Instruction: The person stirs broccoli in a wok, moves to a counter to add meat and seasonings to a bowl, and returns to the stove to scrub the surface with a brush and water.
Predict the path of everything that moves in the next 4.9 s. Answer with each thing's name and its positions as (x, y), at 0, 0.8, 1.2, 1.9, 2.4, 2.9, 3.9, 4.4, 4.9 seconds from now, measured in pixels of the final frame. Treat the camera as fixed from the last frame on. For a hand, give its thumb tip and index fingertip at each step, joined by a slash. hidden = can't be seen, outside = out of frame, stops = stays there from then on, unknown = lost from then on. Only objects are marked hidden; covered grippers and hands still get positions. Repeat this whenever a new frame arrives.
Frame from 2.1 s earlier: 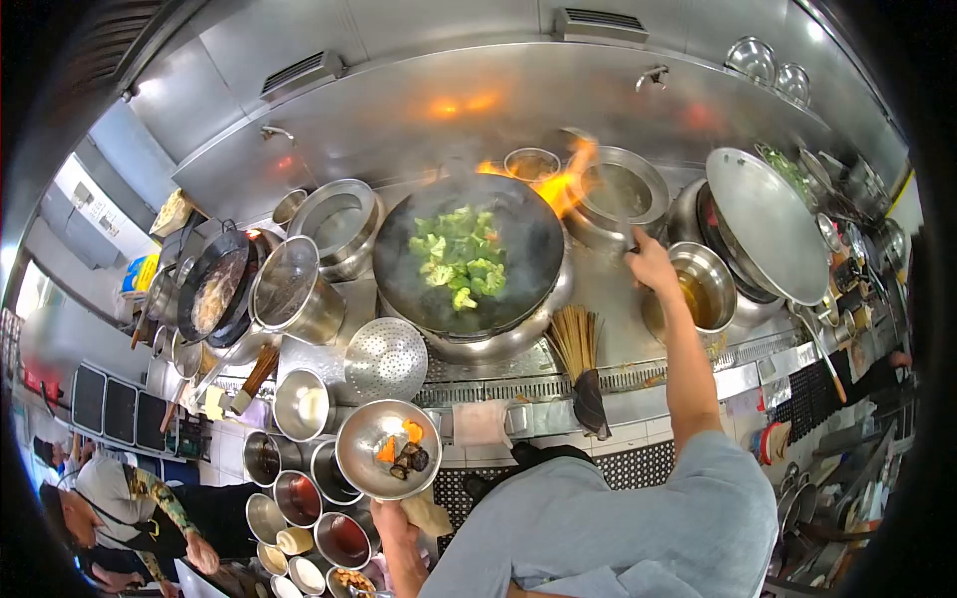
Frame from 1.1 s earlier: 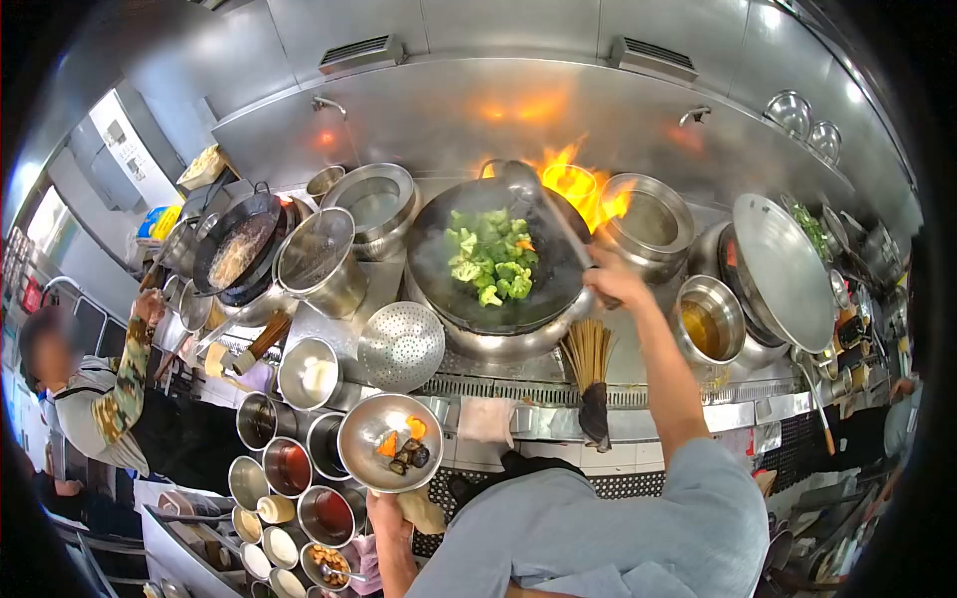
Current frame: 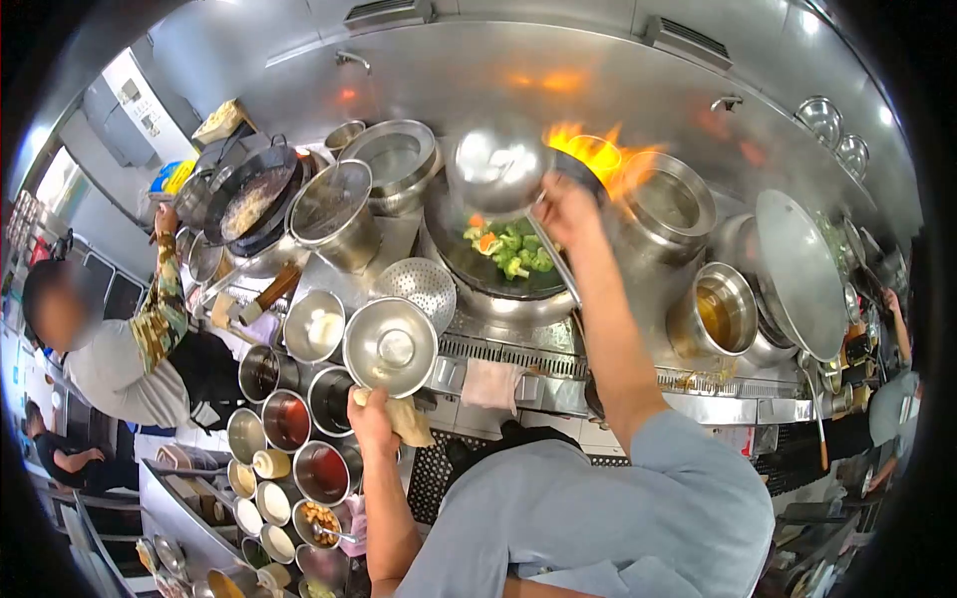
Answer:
long steel ladle: (553, 254) (553, 254) (553, 254) (553, 254) (553, 254) (592, 222) (664, 213) (687, 137) (737, 150)
black wok with broccoli: (511, 239) (511, 239) (511, 239) (511, 239) (511, 239) (511, 239) (521, 215) stops
shallow steel bowl: (496, 167) (341, 347) outside outside hidden hidden hidden hidden hidden
steel mixing bowl: (390, 347) (348, 444) hidden hidden hidden hidden hidden hidden hidden
beige cloth: (407, 420) (403, 498) outside outside outside (475, 431) (495, 290) (445, 406) (466, 420)
broccoli floret: hidden outside outside outside (424, 326) hidden hidden hidden hidden
swivel faucet spout: (725, 103) (725, 103) (725, 103) (725, 103) (725, 103) (725, 103) (725, 103) (725, 103) (749, 136)
left hand: (383, 387)/(377, 382) (365, 484)/(350, 477) outside outside outside (426, 425)/(467, 400) (502, 278)/(485, 276) (468, 379)/(478, 377) (477, 400)/(483, 398)
right hand: (544, 175)/(545, 179) (418, 366)/(404, 365) (386, 555)/(378, 553) outside (438, 339)/(431, 319) (610, 313)/(605, 308) (700, 255)/(682, 248) (687, 179)/(683, 184) (729, 185)/(726, 182)

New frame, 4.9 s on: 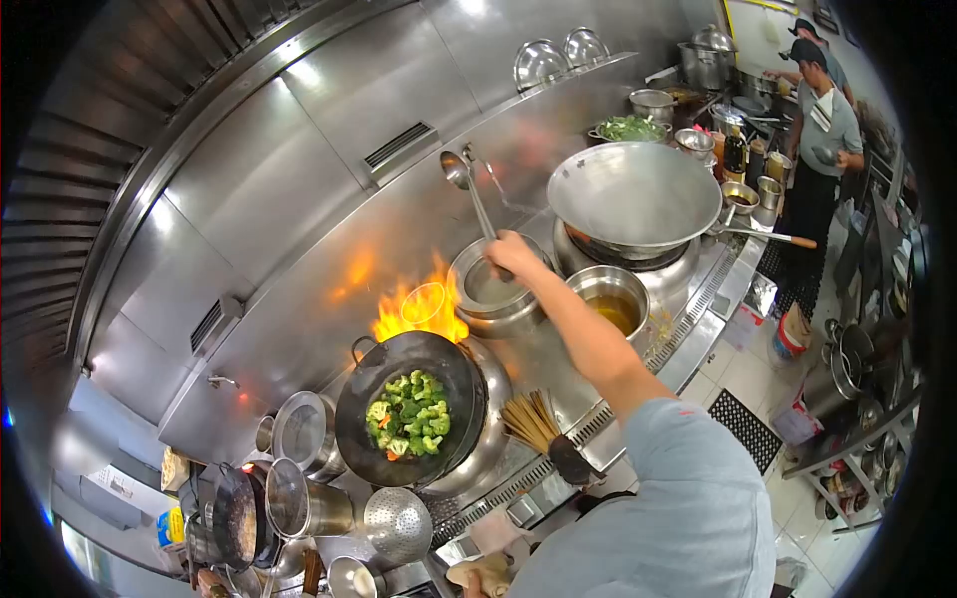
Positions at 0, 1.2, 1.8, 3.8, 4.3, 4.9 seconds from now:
long steel ladle: (478, 206) (462, 326) (507, 288) (504, 293) (447, 331) (403, 425)
swivel faucet spout: (487, 172) (491, 148) stops
left hand: (474, 558)/(482, 551) (453, 588)/(473, 568) unknown
right hand: (486, 252)/(487, 248) (497, 332)/(486, 338) (513, 281)/(520, 284) (516, 283)/(521, 286) (492, 338)/(483, 344) (471, 435)/(440, 417)

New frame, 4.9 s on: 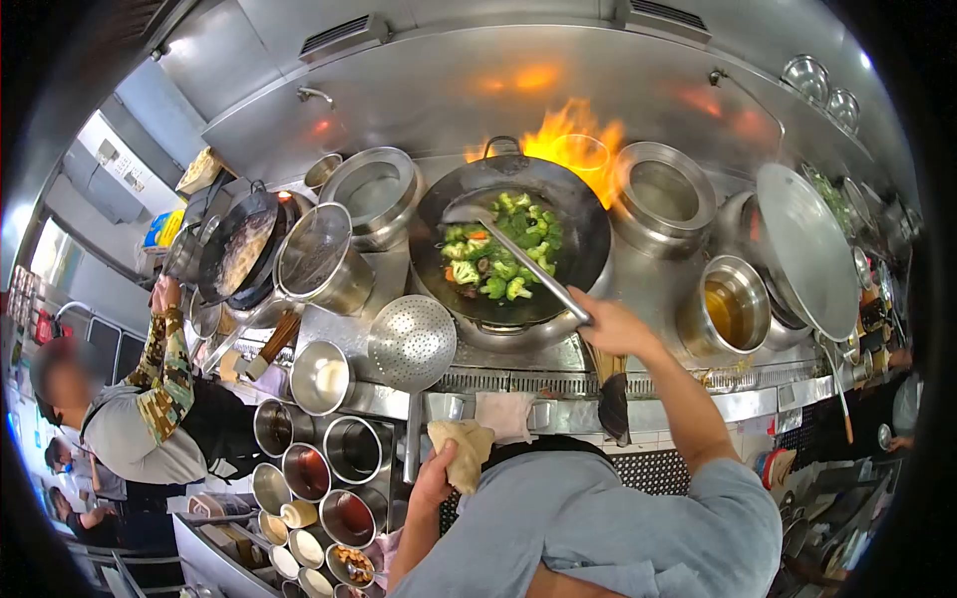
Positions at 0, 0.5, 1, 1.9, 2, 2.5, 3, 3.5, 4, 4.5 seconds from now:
long steel ladle: (520, 257) (689, 203) (684, 218) (553, 296) (556, 303) (677, 226) (700, 218) (629, 232) (527, 457) outside
beige cloth: (462, 450) (459, 460) (459, 448) (489, 325) (485, 320) (471, 325) (489, 502) (488, 541) outside outside
left hand: (448, 442)/(461, 433) (446, 452)/(460, 442) (429, 438)/(458, 423) (492, 313)/(479, 312) (492, 316)/(481, 313) (486, 318)/(475, 310) (480, 499)/(493, 485) (472, 568)/(455, 547) outside outside
right hand: (587, 322)/(573, 281) (696, 258)/(695, 244) (709, 229)/(697, 229) (594, 392)/(583, 348) (594, 386)/(584, 346) (686, 321)/(689, 285) (728, 230)/(728, 236) (681, 269)/(662, 254) (519, 465)/(513, 479) outside

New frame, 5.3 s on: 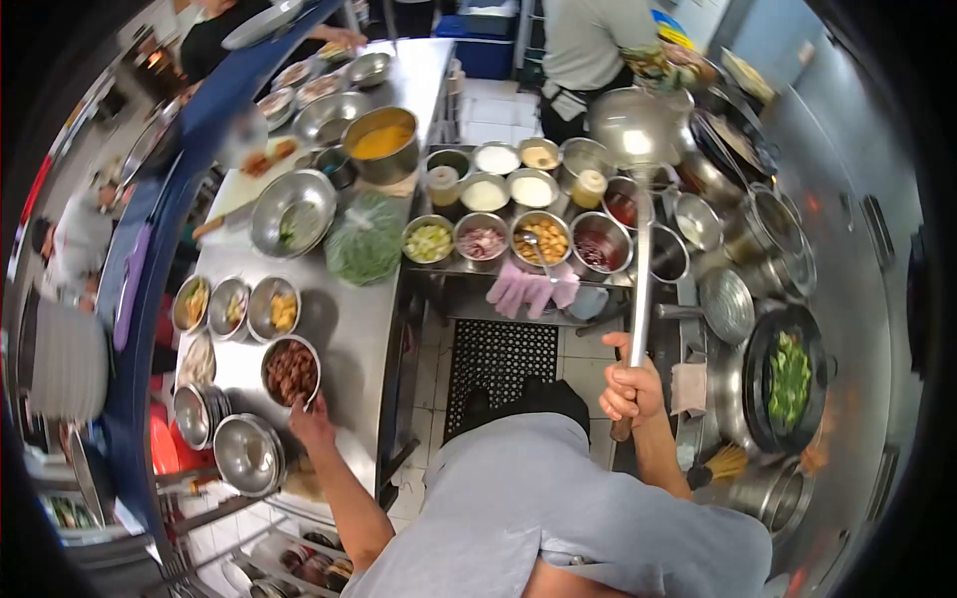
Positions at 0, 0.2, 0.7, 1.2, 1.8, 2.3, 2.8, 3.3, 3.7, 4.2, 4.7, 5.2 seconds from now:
long steel ladle: (641, 262) (579, 290) (541, 308) (677, 265) (689, 307) (695, 302) (699, 300) (692, 293) (695, 305) (690, 309) (690, 288) (686, 309)
steel bowl of meat: (290, 371) (290, 374) (431, 318) (540, 262) (599, 242) (602, 242) (606, 236) (631, 231) (633, 229) (611, 229) (626, 229) (623, 226)
left hand: (297, 396)/(300, 391) (301, 397)/(297, 396) (425, 354)/(412, 355) (521, 293)/(508, 291) (568, 257)/(564, 247) (572, 256)/(567, 247) (578, 247)/(572, 241) (608, 239)/(601, 231) (607, 237)/(602, 228) (585, 239)/(581, 229) (604, 237)/(597, 229) (600, 235)/(594, 225)
right hand: (618, 376)/(604, 343) (617, 405)/(591, 386) (625, 388)/(612, 377) (693, 342)/(689, 336) (690, 364)/(689, 359) (701, 352)/(696, 347) (701, 361)/(695, 353) (699, 375)/(695, 363) (689, 366)/(686, 357) (693, 355)/(688, 350) (698, 375)/(694, 362) (682, 363)/(680, 358)

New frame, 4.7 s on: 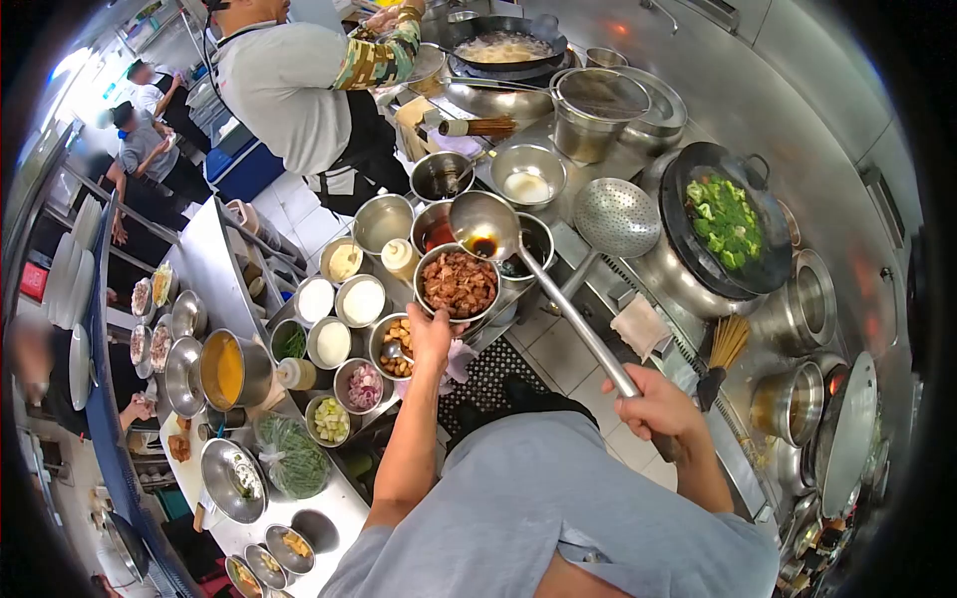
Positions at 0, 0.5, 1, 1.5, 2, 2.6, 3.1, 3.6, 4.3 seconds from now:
long steel ladle: (556, 299) (573, 299) (579, 288) (583, 282) (583, 264) (746, 252) stops
steel bowl of meat: (456, 284) (450, 286) (438, 292) (449, 286) (480, 238) (431, 340) (421, 324) (453, 245) (428, 193)
small sauce spoon: (465, 169) (465, 169) (465, 169) (465, 169) (465, 169) (465, 169) (465, 169) (453, 176) (436, 139)
left hand: (444, 309)/(433, 304) (437, 315)/(426, 308) (427, 321)/(415, 315) (436, 315)/(425, 310) (460, 265)/(445, 258) (415, 369)/(405, 360) (407, 355)/(396, 346) (440, 268)/(430, 270) (419, 216)/(410, 217)
right hand: (618, 409)/(607, 390) (603, 373)/(599, 363) (618, 367)/(609, 356) (624, 376)/(614, 360) (641, 384)/(625, 369) (737, 285)/(746, 276) (460, 185)/(457, 177) (462, 174)/(469, 173) (474, 144)/(478, 146)

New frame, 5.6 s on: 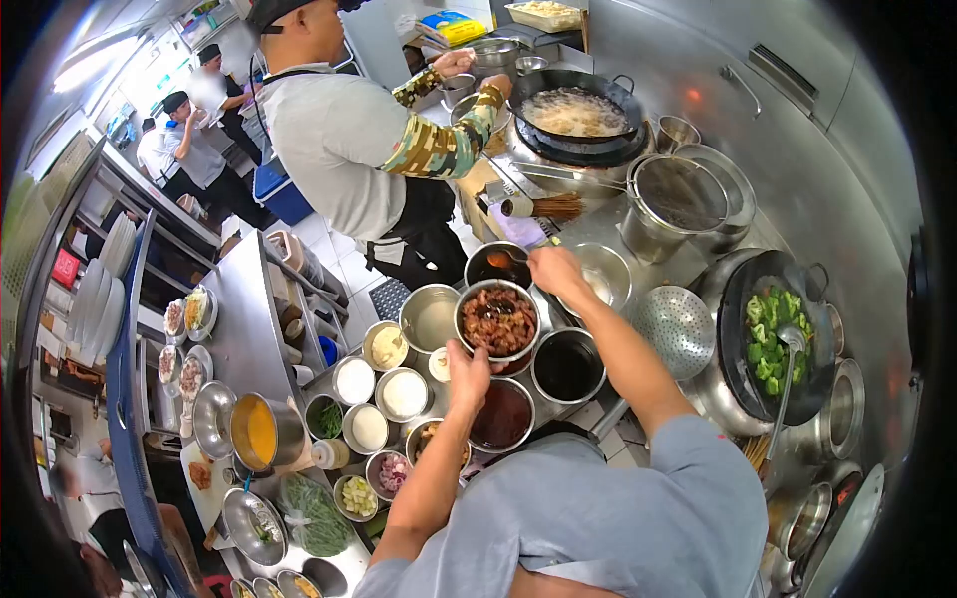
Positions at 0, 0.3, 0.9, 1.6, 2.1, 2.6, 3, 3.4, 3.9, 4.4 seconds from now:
steel bowl of meat: (496, 320) (513, 353) (478, 279) (367, 477) (377, 501) (382, 462) (380, 414) stops
small seasoning spoon: (398, 342) (398, 342) (398, 342) (398, 342) (385, 336) (392, 339) (382, 338) (386, 341) (384, 340) (369, 358)
left hand: (483, 345)/(473, 341) (496, 375)/(485, 373) (468, 307)/(458, 306) (375, 510)/(365, 507) (381, 531)/(376, 529) (383, 491)/(376, 489) (380, 445)/(374, 442) stops
right hand: (532, 264)/(535, 263) (522, 274)/(524, 275) (542, 270)/(539, 265) (418, 317)/(425, 300) (380, 327)/(383, 325) (388, 307)/(391, 311) (378, 312)/(382, 314) (386, 306)/(388, 310) (383, 317)/(388, 319) (374, 320)/(378, 325)

